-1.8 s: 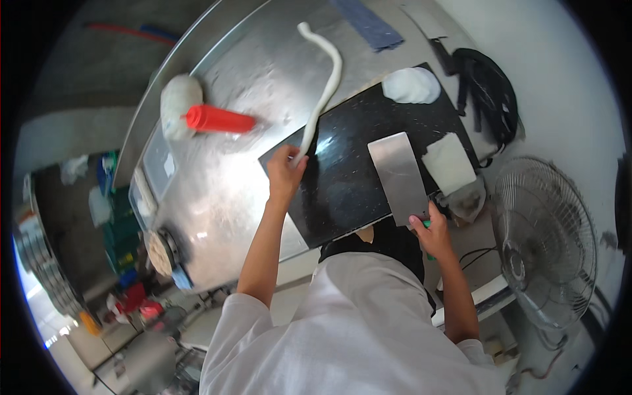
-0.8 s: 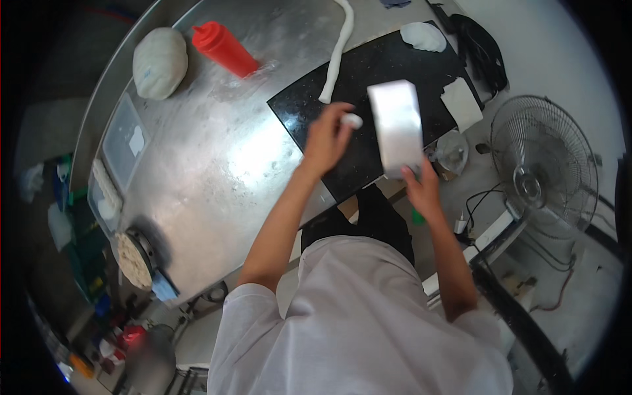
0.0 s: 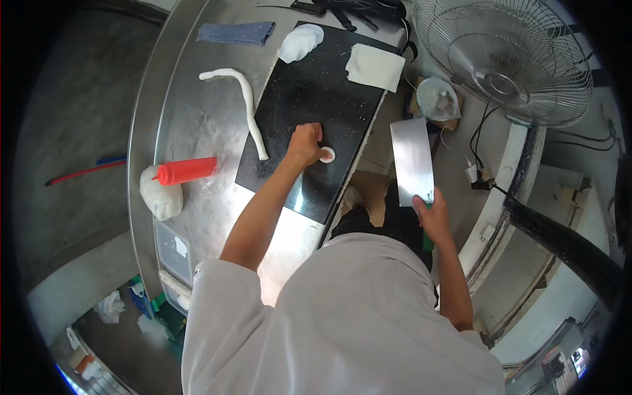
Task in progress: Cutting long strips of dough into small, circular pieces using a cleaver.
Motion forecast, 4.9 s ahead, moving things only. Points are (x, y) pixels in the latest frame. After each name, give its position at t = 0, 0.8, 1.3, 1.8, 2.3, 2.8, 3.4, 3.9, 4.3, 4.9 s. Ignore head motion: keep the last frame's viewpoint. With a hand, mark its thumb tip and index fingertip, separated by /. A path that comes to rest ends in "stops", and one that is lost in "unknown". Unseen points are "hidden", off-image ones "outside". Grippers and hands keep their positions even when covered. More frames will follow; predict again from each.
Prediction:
cleaver with green handle: (413, 163) (395, 62) (433, 158) (338, 171) (333, 144) (344, 144) (342, 162) (347, 147) (342, 125) (340, 128)
left hand: (325, 155)/(316, 141) (369, 153)/(346, 120) (345, 106)/(331, 86) (349, 164)/(333, 126) (348, 134)/(345, 92) (362, 143)/(373, 102) (364, 158)/(359, 113) (369, 143)/(354, 94) (361, 129)/(336, 85) (361, 129)/(346, 75)
right hand: (415, 196)/(421, 193) (400, 87)/(405, 97) (433, 181)/(434, 198) (355, 190)/(369, 177) (346, 174)/(363, 152) (341, 175)/(366, 156) (357, 198)/(373, 170) (365, 179)/(377, 148) (368, 157)/(373, 127) (359, 165)/(373, 134)

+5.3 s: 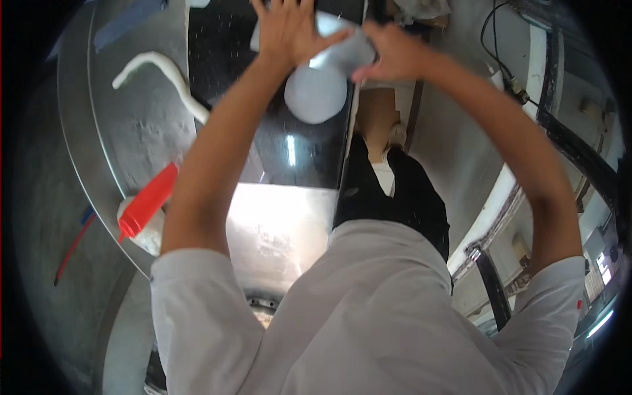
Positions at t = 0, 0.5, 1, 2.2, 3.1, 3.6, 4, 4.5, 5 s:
cleaver with green handle: (318, 41) (332, 82) (355, 143) (255, 72) (430, 59) outside outside outside (333, 117)
small white dough piece: (316, 93) (319, 103) (298, 69) outside stops
small white dough piece: hidden hidden hidden hidden (308, 122) (312, 120) (316, 115) (322, 109) (322, 109)
left hand: (350, 31)/outside (324, 87)/(350, 72) (300, 63)/(294, 53) (244, 149)/(230, 143) (320, 105)/(315, 99) (327, 109)/(321, 91) (365, 83)/(313, 45) (328, 42)/(284, 23) (350, 99)/(307, 60)
right hand: (356, 72)/(360, 31) (360, 118)/(363, 89) (388, 178)/(394, 153) (311, 46)/(302, 32) (447, 110)/(453, 96) outside outside (424, 17)/(440, 42) (363, 134)/(372, 114)

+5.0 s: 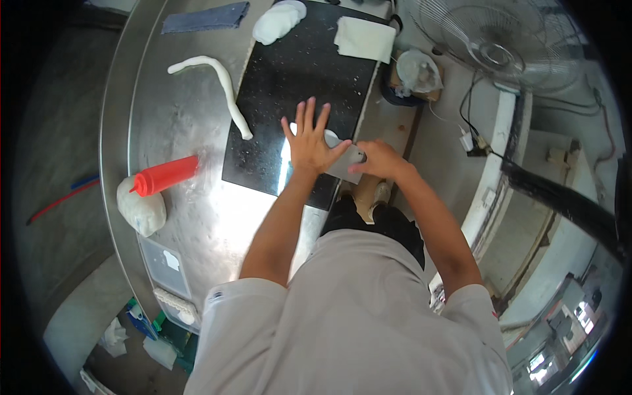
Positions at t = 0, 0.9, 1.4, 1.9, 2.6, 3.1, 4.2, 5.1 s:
cleaver with green handle: (333, 153) (341, 131) (339, 118) (341, 98) (329, 110) (326, 91) (378, 137) (357, 85)
small white dough piece: (329, 141) (329, 141) (329, 141) (329, 141) (329, 141) (329, 141) (287, 105) (260, 35)
left hand: (348, 141)/(323, 105) (367, 142)/(364, 90) (366, 119)/(343, 66) (363, 94)/(336, 48) (347, 106)/(339, 60) (329, 131)/(360, 119) (282, 118)/(276, 104) (257, 57)/(247, 62)
right hand: (354, 170)/(363, 157) (365, 172)/(383, 141) (371, 153)/(378, 118) (376, 123)/(375, 91) (355, 146)/(361, 116) (352, 125)/(357, 103) (406, 164)/(411, 150) (397, 101)/(398, 87)

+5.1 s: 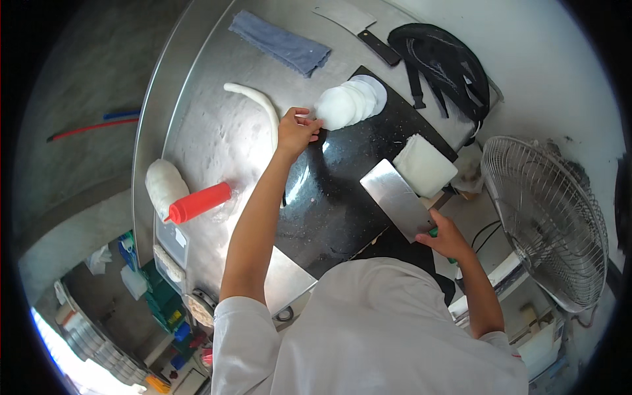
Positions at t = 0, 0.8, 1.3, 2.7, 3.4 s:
cleaver with green handle: (397, 199) (315, 205) (313, 211) (449, 172) (444, 226)
long white dough strip: (274, 121) (263, 157) (260, 163) stops
small white dough piece: hidden hidden (281, 221) hidden (349, 243)
left hand: (323, 121)/(312, 116) (293, 228)/(281, 223) (287, 217)/(281, 217) (380, 230)/(362, 195) (376, 201)/(360, 178)
right hand: (418, 236)/(428, 221) (353, 215)/(355, 204) (341, 235)/(341, 218) (437, 201)/(440, 196) (435, 249)/(434, 260)

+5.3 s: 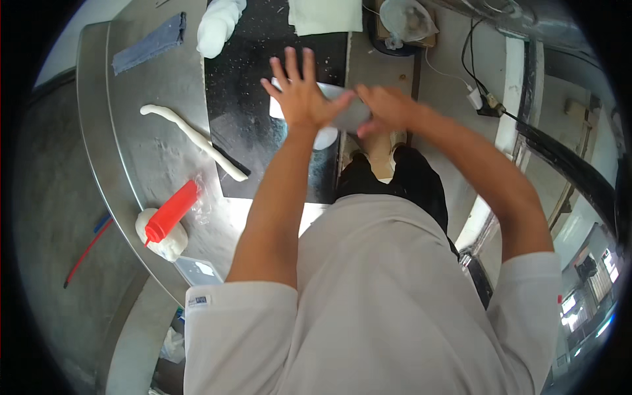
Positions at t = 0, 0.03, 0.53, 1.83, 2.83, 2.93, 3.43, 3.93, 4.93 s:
cleaver with green handle: (325, 105) (320, 99) (316, 88) (304, 72) (363, 168) (367, 164) (340, 115) (334, 85) (264, 155)
small white dough piece: (324, 136) (324, 136) (324, 136) (324, 136) (291, 112) (275, 108) (224, 40) (216, 43) (216, 43)
left hand: (349, 99)/(312, 53) (344, 85)/(299, 45) (337, 72)/(283, 40) (324, 58)/(283, 16) (292, 107)/(289, 104) (271, 105)/(269, 103) (217, 48)/(215, 45) (211, 79)/(197, 86) (247, 177)/(242, 181)
right hand: (358, 134)/(359, 94) (359, 124)/(355, 85) (360, 108)/(345, 70) (335, 93)/(334, 61) (391, 197)/(398, 178) (390, 196)/(401, 179) (381, 133)/(384, 112) (381, 97)/(382, 76) (296, 143)/(280, 129)

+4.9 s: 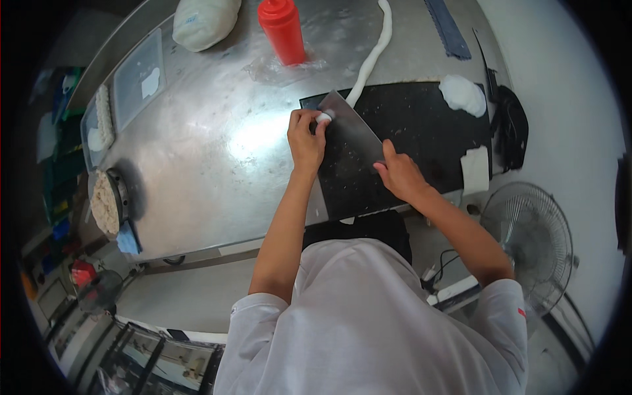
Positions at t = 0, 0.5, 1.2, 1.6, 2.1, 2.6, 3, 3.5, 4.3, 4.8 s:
cleaver with green handle: (353, 133) (429, 241) (483, 203) (475, 175) (478, 219) (390, 199) (391, 181) (389, 183) (403, 178) (401, 174)
small white dough piece: (324, 118) (395, 189) hidden hidden (398, 189) stops
left hand: (325, 119)/(320, 113) (387, 182)/(392, 185) (411, 206)/(428, 173) (409, 220)/(420, 178) (433, 184)/(436, 162) (447, 158)/(445, 116) (404, 190)/(431, 157) (395, 203)/(435, 178) (410, 190)/(445, 163) (410, 183)/(441, 152)
right hand: (378, 166)/(386, 149) (406, 261)/(410, 263) (462, 222)/(462, 219) (465, 195)/(458, 198) (463, 234)/(451, 239) (380, 225)/(389, 225) (380, 217)/(401, 208) (369, 212)/(396, 210) (388, 212)/(411, 202) (387, 207)/(410, 190)

